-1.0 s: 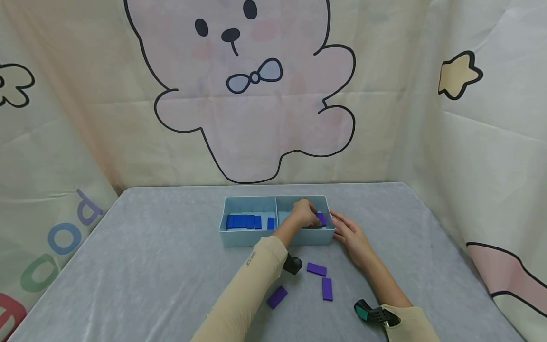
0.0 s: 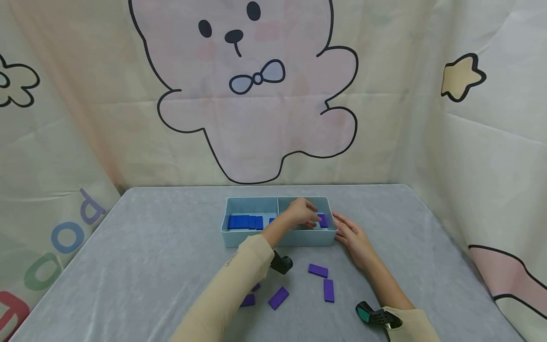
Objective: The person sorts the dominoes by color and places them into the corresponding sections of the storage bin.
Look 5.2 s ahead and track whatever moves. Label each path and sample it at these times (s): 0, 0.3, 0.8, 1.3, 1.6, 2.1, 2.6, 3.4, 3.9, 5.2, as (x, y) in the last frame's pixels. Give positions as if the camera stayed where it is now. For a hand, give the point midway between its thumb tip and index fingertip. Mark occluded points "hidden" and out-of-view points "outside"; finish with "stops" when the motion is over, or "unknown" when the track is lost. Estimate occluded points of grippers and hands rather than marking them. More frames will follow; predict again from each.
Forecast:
purple domino: (256, 287) (256, 287) (256, 287) (256, 287) (256, 287) (256, 287) (256, 287) (251, 281) (253, 278) (255, 273)
left hand: (324, 217) (322, 215) (315, 205) (300, 206) (289, 217) (271, 238) (267, 260) (258, 281) (261, 279) (260, 274)

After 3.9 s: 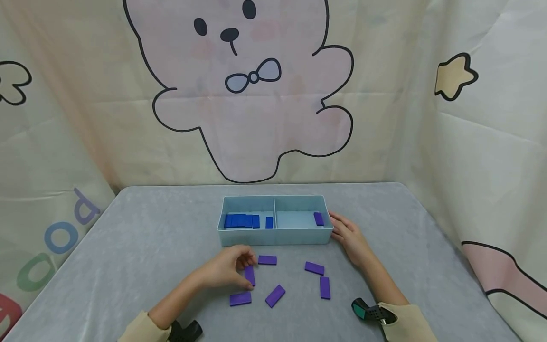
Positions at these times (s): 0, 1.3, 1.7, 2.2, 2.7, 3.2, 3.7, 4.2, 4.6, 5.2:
purple domino: (250, 276) (252, 271) (255, 266) (256, 259) (257, 256) (265, 249) (276, 234) (282, 220) (289, 214) (296, 211)
left hand: (258, 278) (257, 272) (259, 268) (260, 262) (262, 258) (269, 251) (280, 236) (288, 222) (294, 213) (301, 208)

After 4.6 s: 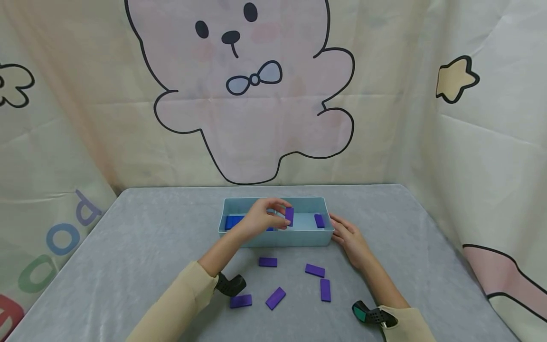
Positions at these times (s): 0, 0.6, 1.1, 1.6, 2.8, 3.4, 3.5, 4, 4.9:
purple domino: (290, 217) (297, 214) (303, 210) (309, 211) (311, 219) stops
left hand: (295, 216) (302, 210) (308, 206) (313, 208) (311, 215) stops

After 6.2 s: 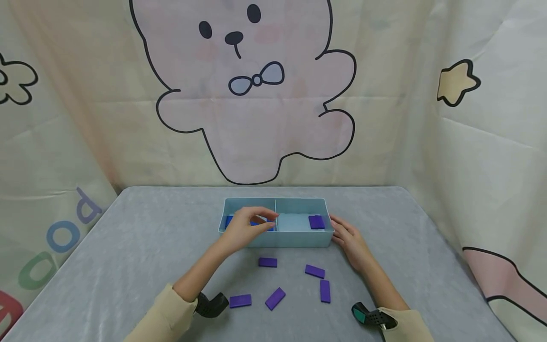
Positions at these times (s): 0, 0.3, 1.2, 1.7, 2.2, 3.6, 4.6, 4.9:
purple domino: (240, 301) (240, 301) (240, 301) (240, 301) (240, 301) (245, 296) (247, 273) (249, 270)
left hand: (279, 222) (273, 233) (259, 263) (254, 286) (247, 297) (249, 298) (251, 276) (252, 273)

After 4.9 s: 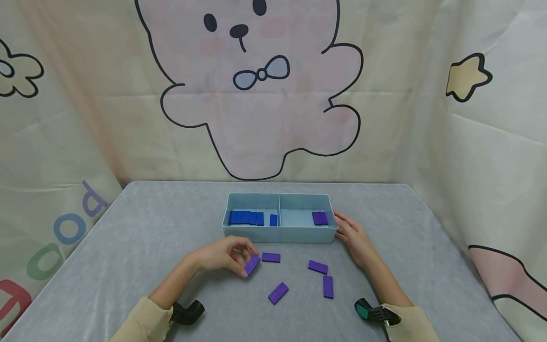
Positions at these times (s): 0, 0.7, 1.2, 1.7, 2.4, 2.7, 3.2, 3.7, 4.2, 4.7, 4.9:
purple domino: (252, 265) (255, 255) (260, 245) (268, 236) (275, 229) (279, 225) (286, 216) (296, 210) (304, 207) stops
left hand: (255, 268) (258, 258) (263, 248) (271, 239) (279, 230) (282, 226) (291, 217) (302, 211) (309, 207) stops

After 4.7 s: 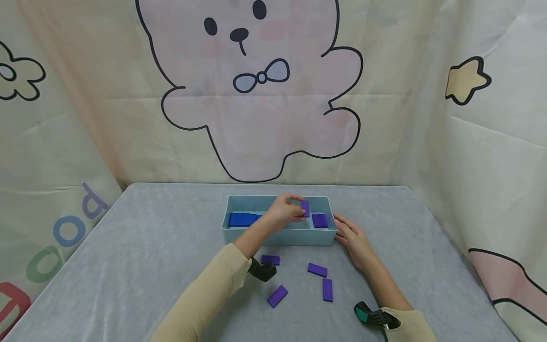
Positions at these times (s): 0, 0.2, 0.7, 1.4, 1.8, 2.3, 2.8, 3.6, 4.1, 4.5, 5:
purple domino: (305, 209) (306, 210) (308, 212) (308, 219) stops
left hand: (309, 207) (310, 208) (313, 213) (313, 219) (311, 218) (311, 219) (312, 219) (314, 214) (311, 204) (309, 206) (302, 213)

